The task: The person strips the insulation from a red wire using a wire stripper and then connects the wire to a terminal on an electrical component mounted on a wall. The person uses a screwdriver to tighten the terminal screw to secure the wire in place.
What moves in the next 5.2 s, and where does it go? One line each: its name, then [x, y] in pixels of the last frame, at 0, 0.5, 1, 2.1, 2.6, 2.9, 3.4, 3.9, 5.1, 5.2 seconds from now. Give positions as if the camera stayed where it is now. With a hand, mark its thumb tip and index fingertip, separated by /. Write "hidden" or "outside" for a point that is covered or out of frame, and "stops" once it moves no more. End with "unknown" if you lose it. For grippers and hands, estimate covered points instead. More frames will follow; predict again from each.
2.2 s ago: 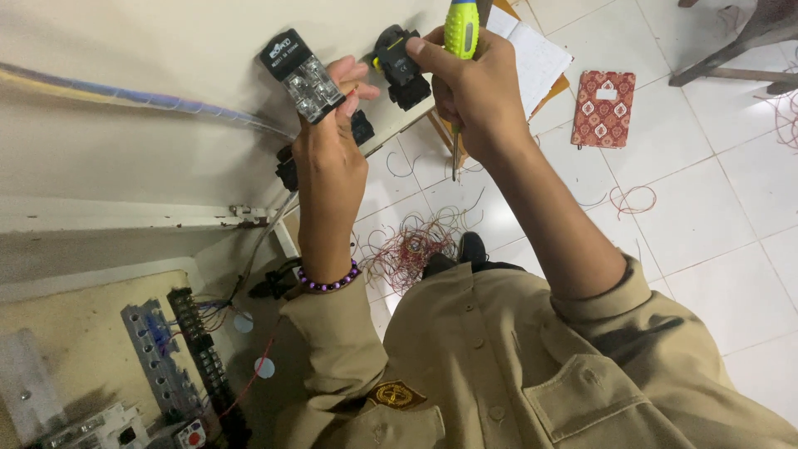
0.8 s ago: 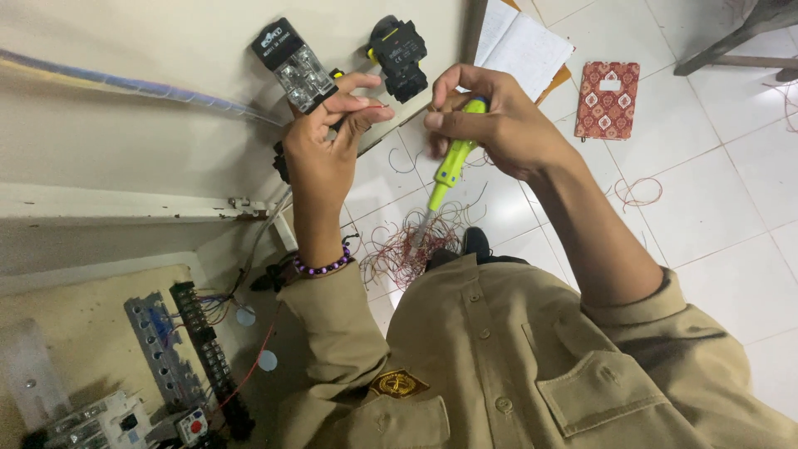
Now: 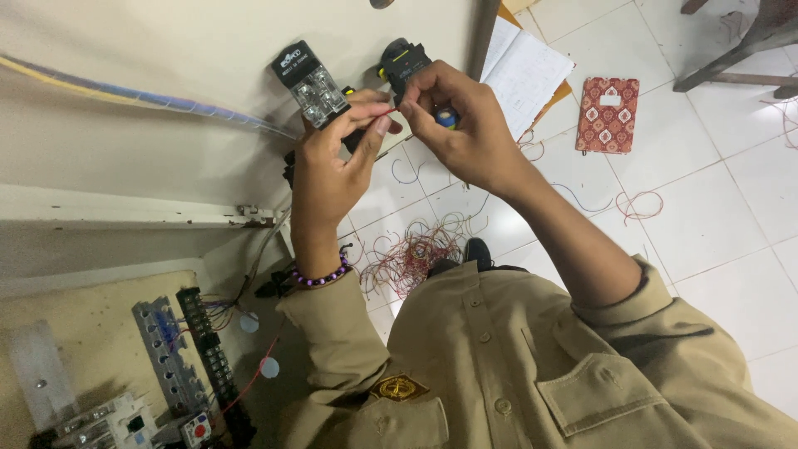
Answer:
green-handled screwdriver: [446, 120] [444, 130] [483, 184] [509, 177] [497, 178] [482, 184] [484, 185] hidden [520, 216] [523, 216]
left hand: [384, 120]/[388, 111] [380, 117]/[387, 117] [389, 114]/[385, 110] [386, 118]/[383, 117] [395, 126]/[393, 124] [393, 130]/[393, 130] [394, 134]/[388, 134] [400, 133]/[391, 133] [382, 92]/[381, 94] [381, 92]/[379, 94]
right hand: [400, 105]/[410, 108] [402, 112]/[408, 110] [450, 124]/[465, 123] [517, 149]/[526, 117] [414, 103]/[417, 139] [406, 119]/[413, 130] [414, 123]/[412, 134] [421, 129]/[417, 124] [528, 186]/[529, 201] [535, 183]/[538, 204]

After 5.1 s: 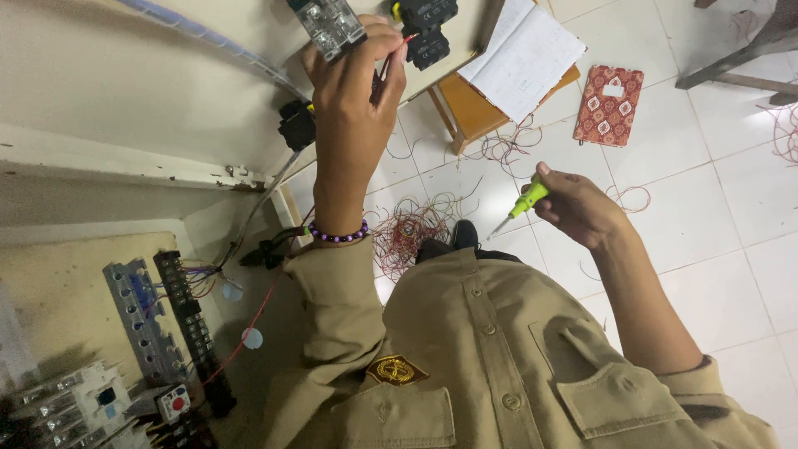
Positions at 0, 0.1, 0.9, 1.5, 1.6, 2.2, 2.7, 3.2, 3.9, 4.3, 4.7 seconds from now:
green-handled screwdriver: [526, 201] [530, 201] [499, 86] [492, 81] [490, 81] [484, 73] [486, 68] [499, 68] [500, 75] [493, 78] [492, 76]
long red wire: [264, 303] [265, 303] [265, 290] [266, 289] stops
left hand: [401, 47]/[402, 48] [401, 47]/[399, 48] [393, 31]/[387, 36] [393, 26]/[390, 32] [396, 29]/[390, 31] [389, 21]/[389, 24] [385, 18]/[383, 33] [393, 23]/[392, 25] [397, 28]/[392, 37] [398, 30]/[394, 30] [397, 28]/[394, 30]
right hand: [538, 169]/[537, 186] [547, 167]/[547, 189] [520, 105]/[532, 93] [498, 102]/[517, 99] [497, 106]/[519, 97] [491, 105]/[522, 76] [498, 97]/[515, 86] [531, 89]/[549, 66] [530, 90]/[531, 87] [515, 102]/[515, 111] [508, 102]/[498, 116]

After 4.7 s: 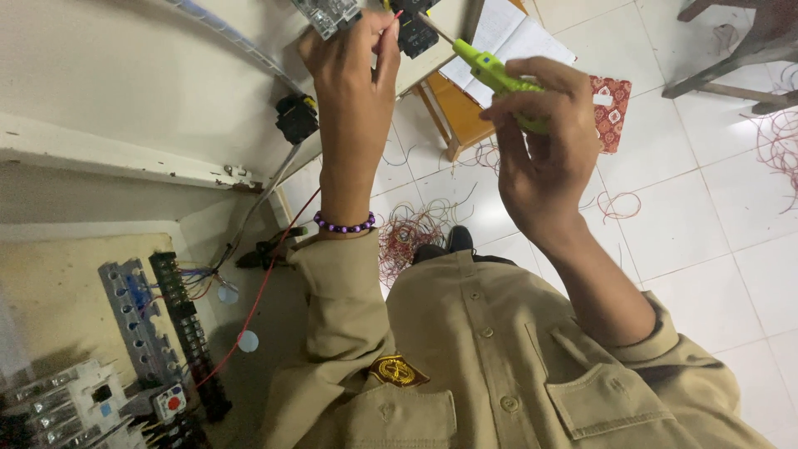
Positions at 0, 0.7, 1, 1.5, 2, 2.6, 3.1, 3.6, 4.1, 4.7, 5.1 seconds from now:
green-handled screwdriver: [489, 71] [496, 69] [491, 74] [495, 75] [494, 78] [494, 76] [491, 73] [493, 71] [486, 79] [481, 82] [474, 86]
right hand: [504, 96]/[495, 110] [537, 92]/[530, 78] [528, 97]/[521, 91] [510, 105]/[541, 77] [519, 104]/[530, 94] [522, 101]/[531, 93] [519, 107]/[526, 88] [509, 110]/[543, 76] [507, 117]/[536, 87] [499, 125]/[530, 95] [495, 128]/[526, 100]

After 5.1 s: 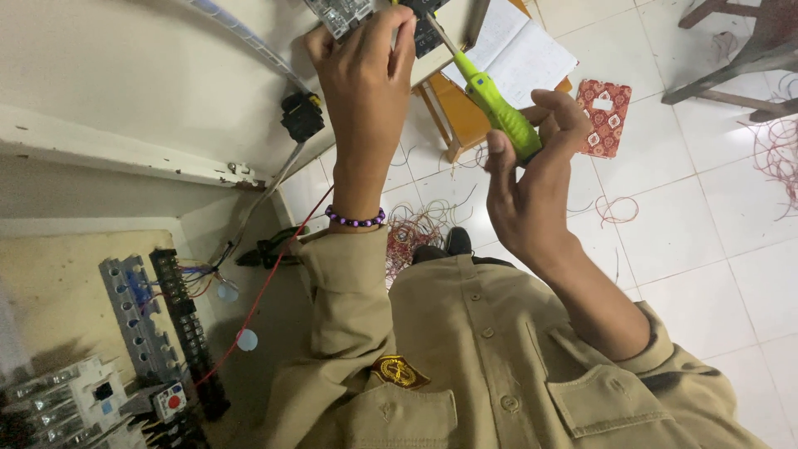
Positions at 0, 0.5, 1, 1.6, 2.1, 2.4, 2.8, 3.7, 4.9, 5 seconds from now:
right hand: [503, 133]/[533, 106] [489, 139]/[522, 108] [515, 121]/[525, 110] [498, 128]/[538, 90] [499, 131]/[529, 114] [505, 121]/[527, 125] [473, 132]/[500, 109] [489, 95]/[505, 118] [495, 81]/[477, 102] [476, 90]/[470, 114]

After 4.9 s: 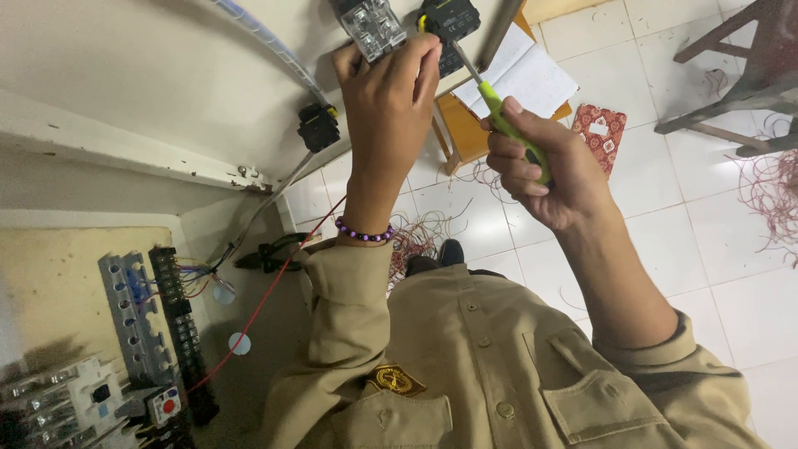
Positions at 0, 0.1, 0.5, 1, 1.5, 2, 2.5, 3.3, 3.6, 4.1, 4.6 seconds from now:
green-handled screwdriver: [496, 110] [491, 104] [489, 101] [496, 122] [499, 123] [495, 117] [489, 126] [487, 122] [479, 106] [483, 98] [482, 92]
right hand: [511, 107]/[493, 126] [492, 115]/[484, 136] [493, 114]/[497, 133] [483, 131]/[500, 115] [487, 136]/[512, 113] [506, 119]/[513, 138] [476, 134]/[474, 136] [478, 133]/[485, 121] [484, 110]/[463, 136] [474, 102]/[504, 142] [487, 88]/[463, 114]

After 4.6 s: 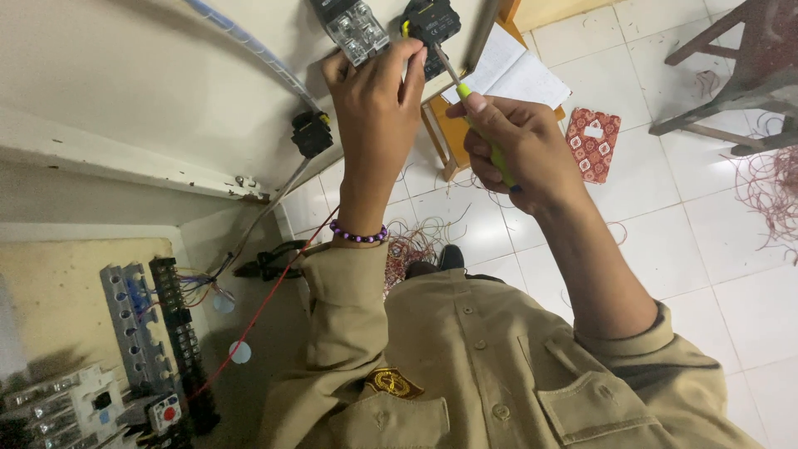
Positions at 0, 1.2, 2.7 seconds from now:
green-handled screwdriver: [468, 100] [472, 116] [539, 180]
left hand: [424, 51]/[422, 50] [428, 66]/[429, 69] [422, 55]/[429, 25]
right hand: [472, 96]/[451, 121] [472, 121]/[458, 143] [534, 183]/[520, 171]

